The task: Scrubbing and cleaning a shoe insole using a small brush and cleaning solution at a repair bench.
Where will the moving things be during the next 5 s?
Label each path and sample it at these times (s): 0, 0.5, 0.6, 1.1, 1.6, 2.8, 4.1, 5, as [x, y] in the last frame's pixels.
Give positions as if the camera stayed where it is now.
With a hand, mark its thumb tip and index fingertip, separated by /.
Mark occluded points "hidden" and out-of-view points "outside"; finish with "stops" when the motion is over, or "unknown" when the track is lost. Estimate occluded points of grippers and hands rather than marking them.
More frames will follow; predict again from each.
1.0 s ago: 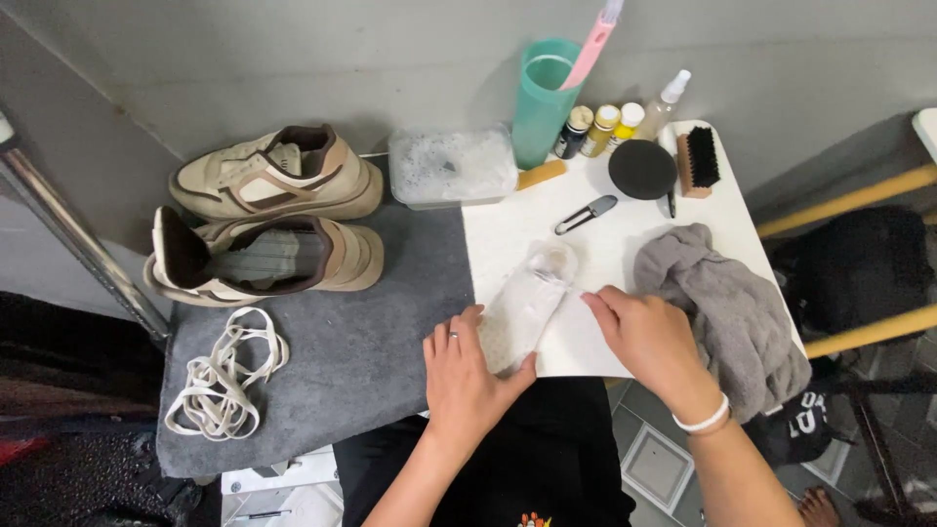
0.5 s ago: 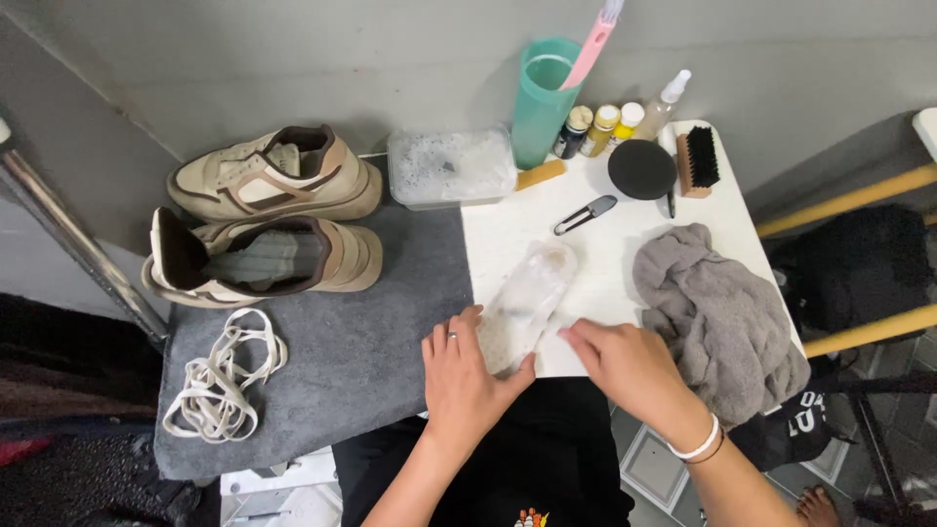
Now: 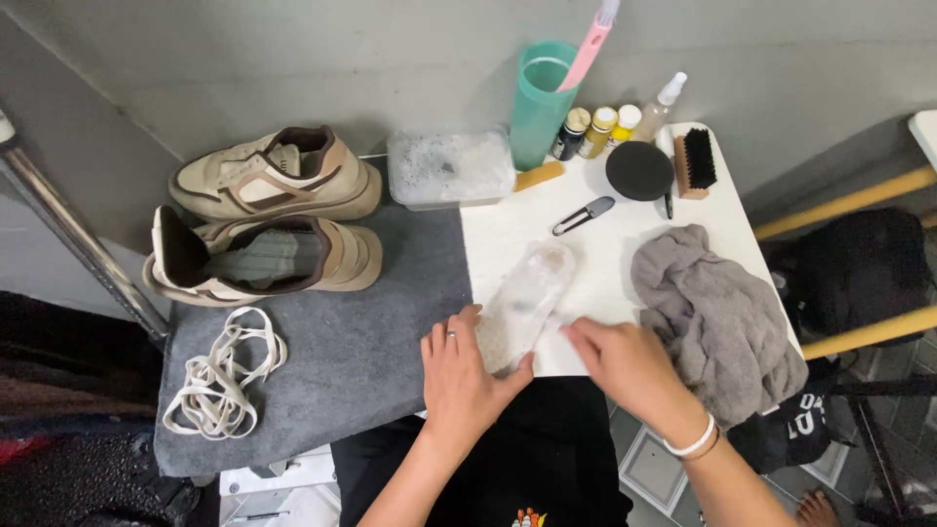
white toothbrush: [553, 324] [576, 297] [552, 327] [564, 320] [578, 302] [583, 291] [532, 204] [541, 194]
right hand: [567, 337]/[580, 357] [591, 315]/[605, 340] [566, 343]/[583, 360] [577, 334]/[591, 357] [597, 318]/[612, 336] [602, 299]/[611, 335] [551, 207]/[545, 233] [552, 199]/[559, 237]

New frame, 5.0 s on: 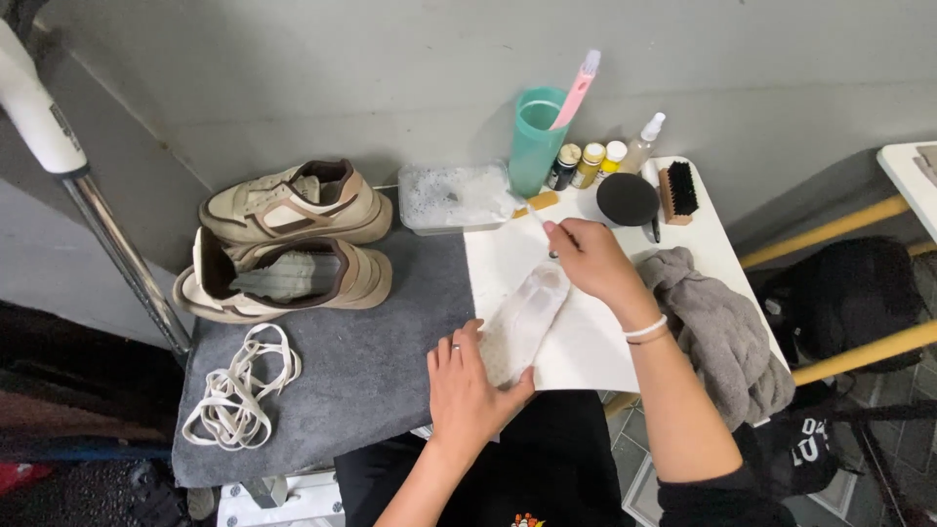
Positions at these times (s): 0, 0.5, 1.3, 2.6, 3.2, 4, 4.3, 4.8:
white toothbrush: [539, 218] [525, 224] [559, 276] [561, 346] [563, 307] [557, 292] [534, 322] [477, 232]
right hand: [549, 223]/[556, 257] [535, 236]/[552, 259] [579, 287]/[562, 290] [591, 371]/[565, 354] [591, 339]/[567, 316] [582, 324]/[564, 302] [561, 343]/[540, 331] [504, 267]/[487, 235]

